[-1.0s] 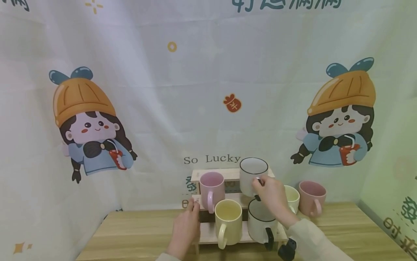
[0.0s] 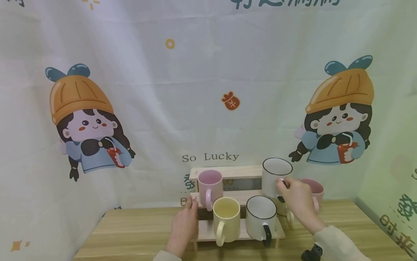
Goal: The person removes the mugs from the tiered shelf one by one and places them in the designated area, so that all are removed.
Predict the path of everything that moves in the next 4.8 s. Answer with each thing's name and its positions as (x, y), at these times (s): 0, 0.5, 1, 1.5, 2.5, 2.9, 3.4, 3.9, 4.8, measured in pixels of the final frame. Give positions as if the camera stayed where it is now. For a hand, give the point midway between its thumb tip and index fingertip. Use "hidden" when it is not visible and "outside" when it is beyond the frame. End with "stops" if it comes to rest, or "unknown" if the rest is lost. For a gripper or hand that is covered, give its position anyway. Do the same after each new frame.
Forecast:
small white mug with black rim: (276, 177) (289, 183) (304, 192) (307, 198) (305, 212) (305, 216) (304, 216) stops
right hand: (272, 182) (286, 187) (299, 195) (301, 199) (299, 213) (299, 216) (296, 218) (295, 219) (294, 214)

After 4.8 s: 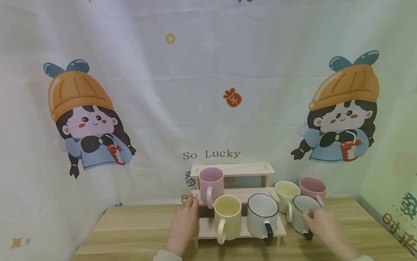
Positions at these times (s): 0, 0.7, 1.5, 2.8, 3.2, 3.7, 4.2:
right hand: (296, 212) (283, 203) (263, 195) (241, 188) (234, 188) (227, 186) (219, 186)

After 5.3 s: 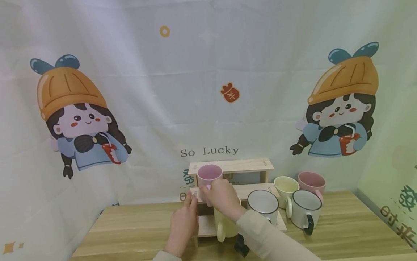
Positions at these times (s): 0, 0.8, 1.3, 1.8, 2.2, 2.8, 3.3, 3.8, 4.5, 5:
light pink mug: (210, 181) (205, 182) (207, 177) (215, 172) (226, 171) (245, 169) (259, 168) (281, 170) (312, 177) (332, 181)
right hand: (202, 188) (203, 186) (205, 181) (214, 179) (225, 179) (243, 177) (256, 176) (278, 180) (306, 184) (324, 189)

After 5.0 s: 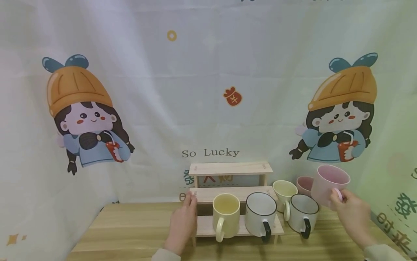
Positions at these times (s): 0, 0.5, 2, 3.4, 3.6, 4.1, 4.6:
light pink mug: (330, 186) (341, 194) (333, 211) (333, 208) stops
right hand: (322, 193) (331, 199) (325, 212) (311, 208) (306, 207) (292, 211) (280, 215)

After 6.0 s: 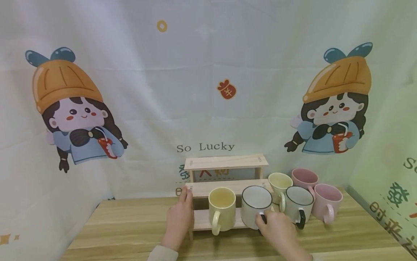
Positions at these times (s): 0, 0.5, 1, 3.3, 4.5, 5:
large white mug with black rim: (257, 207) (260, 212) (271, 219) (323, 230) (318, 227) (318, 227)
right hand: (253, 213) (260, 214) (271, 219) (319, 229) (309, 233) (309, 233)

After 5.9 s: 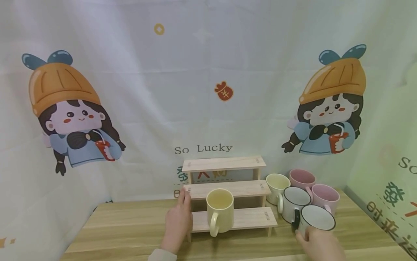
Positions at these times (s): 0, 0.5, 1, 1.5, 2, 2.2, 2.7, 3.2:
right hand: (290, 231) (266, 222) (247, 219) (226, 219) (213, 225) (214, 225) (225, 224) (229, 216)

